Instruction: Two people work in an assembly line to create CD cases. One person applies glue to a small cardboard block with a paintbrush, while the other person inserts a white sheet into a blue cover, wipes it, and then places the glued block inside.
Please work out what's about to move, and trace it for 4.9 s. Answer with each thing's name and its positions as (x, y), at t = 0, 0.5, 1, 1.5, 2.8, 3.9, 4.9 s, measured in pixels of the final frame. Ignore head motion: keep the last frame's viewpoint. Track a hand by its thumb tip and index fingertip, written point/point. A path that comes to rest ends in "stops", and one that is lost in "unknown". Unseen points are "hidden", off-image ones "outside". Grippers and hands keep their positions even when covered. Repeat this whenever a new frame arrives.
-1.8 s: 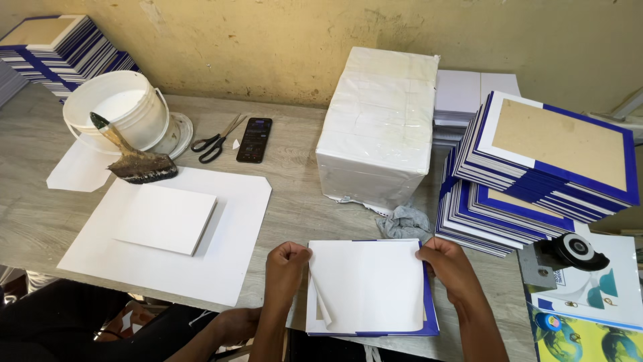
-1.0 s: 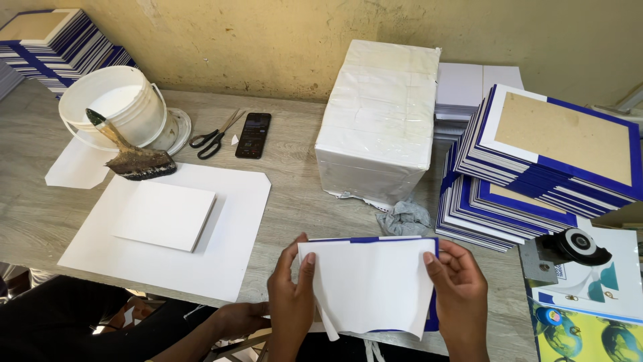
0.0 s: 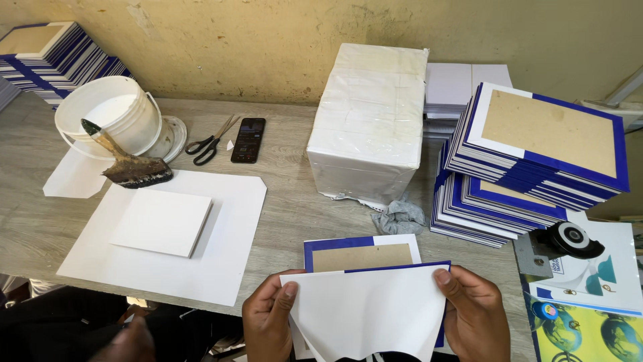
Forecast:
white paper sheet: (366, 311) (374, 318) (371, 324) (369, 324) (355, 269) (366, 282) (364, 291)
blue and white cardboard cover: (369, 309) (376, 316) (373, 322) (372, 321) (358, 268) (369, 282) (367, 291)
left hand: (293, 289)/(306, 285) (299, 301)/(312, 297) (295, 306)/(305, 299) (289, 305)/(304, 300) (300, 310)/(317, 296) (301, 317)/(305, 290) (304, 309)/(312, 312)
right hand: (441, 276)/(427, 283) (448, 272)/(436, 287) (446, 277)/(448, 310) (443, 279)/(448, 310) (425, 310)/(414, 322) (429, 327)/(416, 343) (423, 307)/(444, 333)

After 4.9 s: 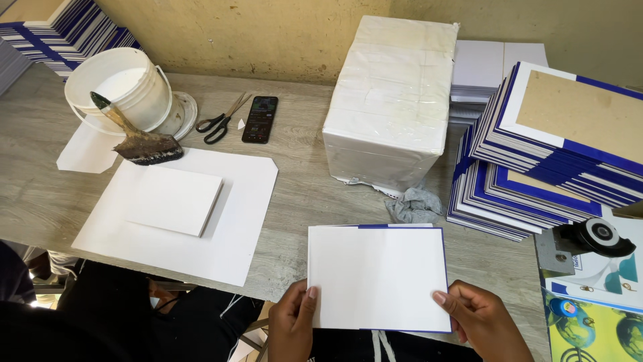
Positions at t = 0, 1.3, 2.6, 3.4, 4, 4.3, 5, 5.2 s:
white paper sheet: (377, 279) (372, 275) (371, 275) (378, 270) (371, 280) (374, 273) (363, 274) (372, 273)
blue and white cardboard cover: (379, 279) (374, 275) (372, 275) (379, 270) (373, 280) (375, 273) (366, 274) (374, 273)
grey wiping cloth: (414, 206) (426, 222) (433, 276) (343, 280) (321, 254) (316, 280) (350, 241) (390, 239)
left hand: (314, 294)/(323, 297) (422, 338)/(390, 275) (394, 317)/(411, 303) (402, 341)/(413, 347) (407, 329)/(420, 324) (387, 330)/(402, 341) (404, 327)/(414, 314) (398, 324)/(411, 319)
right hand: (437, 298)/(458, 325) (438, 246)/(436, 242) (432, 282)/(434, 280) (360, 307)/(340, 305) (340, 268)/(315, 270) (332, 302)/(315, 310) (363, 251)/(354, 241) (401, 255)/(390, 235)

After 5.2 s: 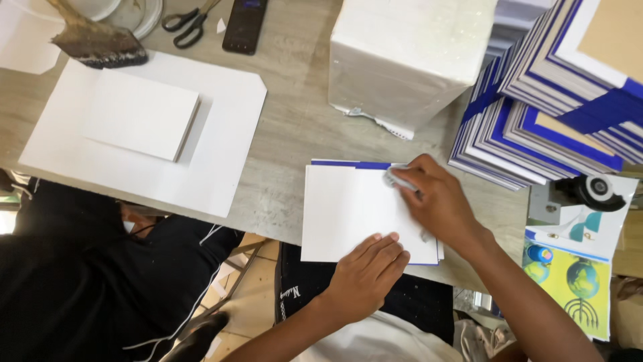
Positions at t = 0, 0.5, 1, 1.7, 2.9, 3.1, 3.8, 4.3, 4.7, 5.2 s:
white paper sheet: (370, 214) (368, 217) (369, 216) (369, 207) (371, 213) (376, 210) (379, 205) (378, 216) stops
grey wiping cloth: (401, 179) (438, 228) (416, 314) (373, 232) (503, 244) (363, 246) (335, 187) (400, 170) (468, 232) (491, 236)
left hand: (393, 266)/(406, 262) (399, 272)/(407, 258) (403, 267)/(404, 253) (426, 267)/(431, 240) (319, 229)/(289, 200) (326, 220)/(319, 183) (326, 222)/(328, 206) (330, 224)/(308, 194) (327, 224)/(307, 193) (304, 224)/(306, 191)
right hand: (399, 197)/(391, 175) (431, 237)/(425, 222) (411, 323)/(404, 311) (363, 226)/(346, 223) (473, 251)/(481, 237) (345, 263)/(331, 248) (317, 217)/(305, 217) (394, 192)/(388, 178) (456, 232)/(482, 221) (438, 241)/(442, 217)

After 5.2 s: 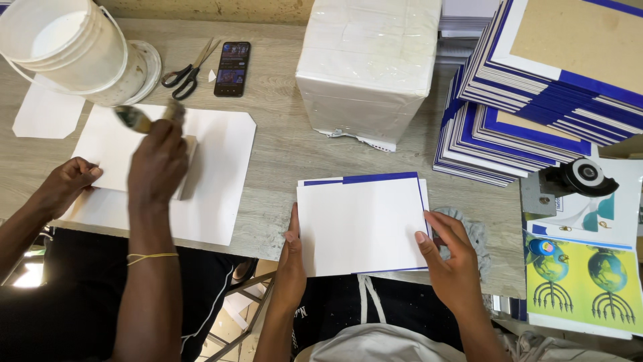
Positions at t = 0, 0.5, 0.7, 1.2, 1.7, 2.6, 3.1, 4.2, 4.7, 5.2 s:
white paper sheet: (363, 226) (370, 188) (375, 74) (369, 47) stops
blue and white cardboard cover: (365, 226) (371, 187) (376, 73) (371, 47) stops
left hand: (286, 239)/(294, 210) (291, 221)/(284, 179) (247, 66)/(275, 46) (275, 205)/(284, 189) (286, 224)/(294, 211) (294, 220)/(305, 211) (280, 250)/(300, 212) (342, 269)/(296, 220) (347, 272)/(297, 222) (346, 274)/(296, 220)
right hand: (421, 243)/(425, 220) (431, 227)/(459, 187) (461, 84)/(489, 54) (439, 243)/(445, 224) (438, 233)/(452, 212) (442, 224)/(450, 205) (444, 280)/(443, 236) (403, 265)/(430, 218) (389, 272)/(434, 222) (403, 276)/(440, 221)

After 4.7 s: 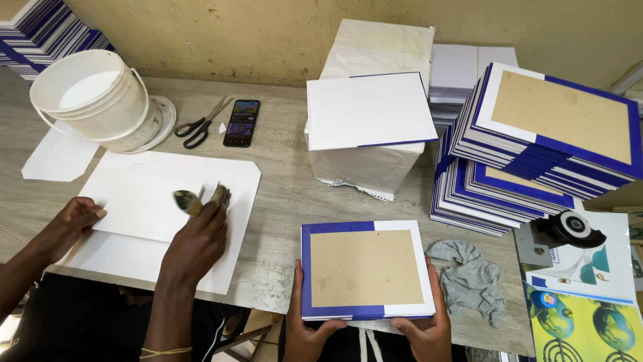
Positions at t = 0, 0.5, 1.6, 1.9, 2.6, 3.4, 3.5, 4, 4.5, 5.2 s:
left hand: (348, 325)/(298, 271) (348, 327)/(297, 268) (286, 257)/(301, 225) (287, 267)/(300, 239) (289, 272)/(306, 251) (290, 277)/(303, 251) (289, 278)/(302, 251) (264, 268)/(273, 264) (275, 269)/(277, 298) (279, 260)/(280, 258)
right hand: (391, 325)/(434, 273) (406, 330)/(440, 271) (481, 247)/(438, 215) (485, 253)/(435, 220) (427, 272)/(401, 250) (422, 272)/(401, 253) (432, 273)/(400, 253) (435, 257)/(424, 256) (424, 263)/(417, 261) (423, 265)/(417, 262)

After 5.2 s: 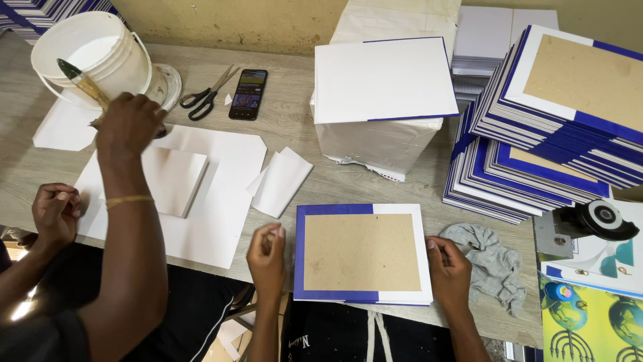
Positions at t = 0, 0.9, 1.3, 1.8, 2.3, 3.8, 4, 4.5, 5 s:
blue and white cardboard cover: (362, 252) (362, 252) (362, 252) (362, 252) (362, 252) (371, 311) (373, 315) (380, 328) (384, 329)
white paper sheet: (280, 182) (296, 250) (376, 342) (373, 279) (365, 256) (368, 299) (370, 301) (373, 314) (378, 317)
left hand: (281, 237)/(283, 234) (261, 249)/(271, 252) outside/(375, 361) (287, 249)/(287, 259) (303, 228)/(293, 220) (290, 266)/(287, 285) (290, 267)/(280, 295) (288, 275)/(297, 261) (290, 277)/(306, 276)
right hand: (431, 249)/(425, 245) (454, 280)/(458, 268) outside (456, 262)/(465, 273) (419, 233)/(426, 222) (451, 260)/(461, 283) (454, 261)/(463, 285) (458, 273)/(466, 298) (467, 270)/(471, 295)

